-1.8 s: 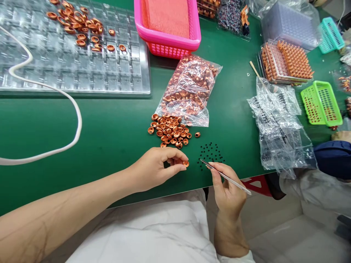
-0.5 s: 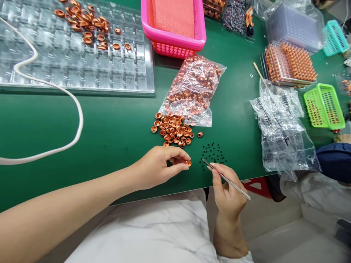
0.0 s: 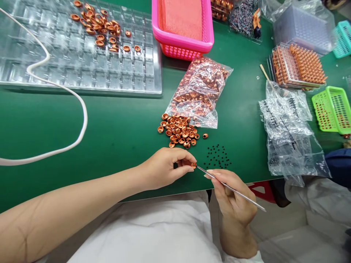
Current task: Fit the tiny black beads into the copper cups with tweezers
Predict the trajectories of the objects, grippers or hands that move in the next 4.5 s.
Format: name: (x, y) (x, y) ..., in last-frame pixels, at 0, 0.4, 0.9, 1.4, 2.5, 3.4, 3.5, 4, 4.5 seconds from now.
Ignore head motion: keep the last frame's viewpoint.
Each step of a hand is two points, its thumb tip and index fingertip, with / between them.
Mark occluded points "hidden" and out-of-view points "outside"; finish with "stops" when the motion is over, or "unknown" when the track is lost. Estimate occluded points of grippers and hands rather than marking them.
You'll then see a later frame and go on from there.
metal tweezers: (231, 188) (227, 188) (234, 189) (227, 187) (222, 194) (217, 197) (219, 196) (224, 195) (218, 196)
right hand: (214, 181)/(214, 177) (211, 182)/(210, 176) (215, 180)/(216, 175) (210, 181)/(210, 176) (208, 184)/(205, 179) (204, 186)/(200, 180) (205, 185)/(201, 180) (208, 184)/(207, 179) unknown

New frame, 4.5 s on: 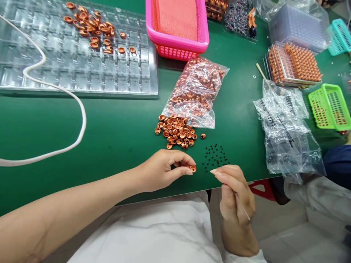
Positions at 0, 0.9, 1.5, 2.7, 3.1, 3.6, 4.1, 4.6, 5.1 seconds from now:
metal tweezers: (216, 196) (207, 198) (204, 197) (240, 187) (239, 179) (228, 174) (225, 173) (221, 176) (218, 172)
copper cup: (193, 169) (195, 180) (195, 181) (139, 153) hidden hidden hidden hidden hidden
left hand: (192, 170)/(194, 170) (192, 181)/(196, 185) (192, 179)/(195, 184) (132, 143)/(133, 146) (170, 150)/(164, 146) (168, 150)/(166, 147) (167, 149)/(171, 150) (168, 151)/(168, 150) (165, 151)/(166, 154)

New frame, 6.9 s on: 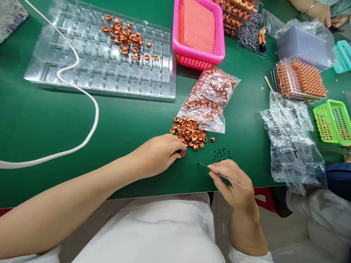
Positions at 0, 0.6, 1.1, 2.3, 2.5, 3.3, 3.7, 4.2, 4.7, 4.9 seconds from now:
metal tweezers: (223, 176) (224, 176) (226, 180) (237, 189) (233, 190) (229, 193) (226, 193) stops
copper cup: (183, 153) (182, 154) (183, 154) (200, 167) (199, 168) (198, 167) stops
left hand: (180, 152)/(184, 153) (179, 154)/(183, 152) (180, 155)/(183, 156) (199, 168)/(206, 170) (198, 168)/(206, 169) (199, 170)/(204, 168) (198, 167)/(202, 167) (198, 166)/(200, 165) stops
right hand: (213, 174)/(210, 170) (214, 173)/(211, 169) (211, 176)/(212, 173) (221, 182)/(224, 180) (218, 182)/(221, 180) (216, 184)/(216, 182) (213, 183)/(212, 181) (211, 184)/(210, 183) (211, 183)/(209, 181) (211, 183)/(208, 180)

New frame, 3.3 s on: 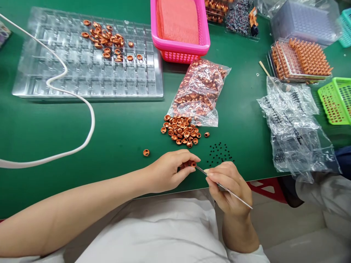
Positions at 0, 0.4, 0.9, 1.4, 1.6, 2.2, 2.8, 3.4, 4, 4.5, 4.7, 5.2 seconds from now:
metal tweezers: (224, 188) (221, 188) (219, 192) (218, 189) (218, 189) (221, 187) (235, 195) (215, 190) (213, 195) (212, 198) stops
copper cup: (192, 164) (193, 163) (192, 160) (192, 160) (192, 161) (192, 161) (193, 162) (196, 174) (196, 177) stops
left hand: (193, 167)/(200, 164) (193, 164)/(197, 163) (192, 163)/(195, 162) (191, 163)/(194, 163) (191, 163)/(194, 163) (193, 164)/(195, 162) (193, 165)/(197, 163) (195, 176)/(201, 174) (194, 178)/(201, 177) (193, 180)/(200, 181) stops
right hand: (211, 179)/(209, 178) (208, 179)/(205, 177) (207, 180)/(203, 179) (207, 179)/(202, 177) (207, 179)/(201, 177) (206, 179)/(204, 175) (223, 180)/(216, 173) (204, 185)/(196, 181) (206, 191)/(196, 184) (207, 193)/(195, 187) (206, 193)/(194, 187) (210, 195)/(196, 186)

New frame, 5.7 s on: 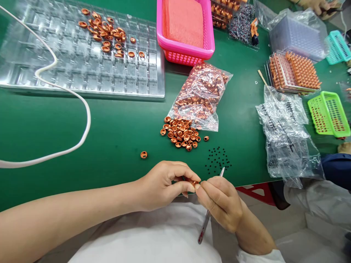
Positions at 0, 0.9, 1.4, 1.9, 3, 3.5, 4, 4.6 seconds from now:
metal tweezers: (212, 205) (212, 203) (211, 204) (210, 198) (219, 196) (211, 195) (207, 197) (235, 195)
thin wooden pick: hidden hidden hidden hidden (201, 178) hidden hidden (213, 176)
left hand: (194, 185)/(200, 189) (194, 186)/(200, 188) (193, 186)/(200, 188) (193, 181)/(199, 179) (196, 181)/(198, 179) (195, 182)/(197, 183) (191, 182)/(196, 186) (201, 185)/(198, 179)
right hand: (205, 200)/(194, 194) (203, 200)/(193, 194) (204, 197)/(193, 192) (204, 193)/(193, 189) (204, 184)/(200, 184) (202, 191)/(194, 184) (201, 192)/(191, 189) (211, 182)/(213, 182)

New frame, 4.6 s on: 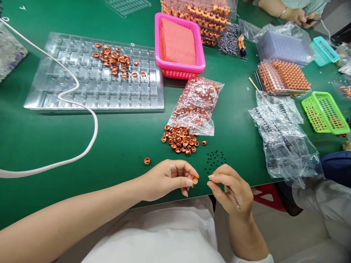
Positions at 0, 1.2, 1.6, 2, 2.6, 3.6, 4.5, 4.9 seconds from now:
metal tweezers: (231, 193) (235, 192) (251, 189) (242, 181) (237, 184) (230, 183) (232, 188) (221, 188)
copper cup: (194, 180) hidden hidden hidden (156, 158) stops
copper cup: hidden hidden hidden (178, 153) (190, 169) (189, 168) (189, 170) (189, 171)
left hand: (199, 185)/(197, 180) (166, 157)/(164, 157) (177, 152)/(176, 154) (177, 155)/(177, 158) (189, 170)/(193, 170) (190, 170)/(192, 170) (190, 171)/(194, 170) (192, 172)/(195, 169)
right hand: (210, 183)/(210, 182) (217, 182)/(217, 180) (249, 188)/(229, 180) (250, 184)/(230, 174) (223, 180)/(223, 174) (218, 179)/(217, 175) (216, 182)/(218, 180) (206, 183)/(206, 180)

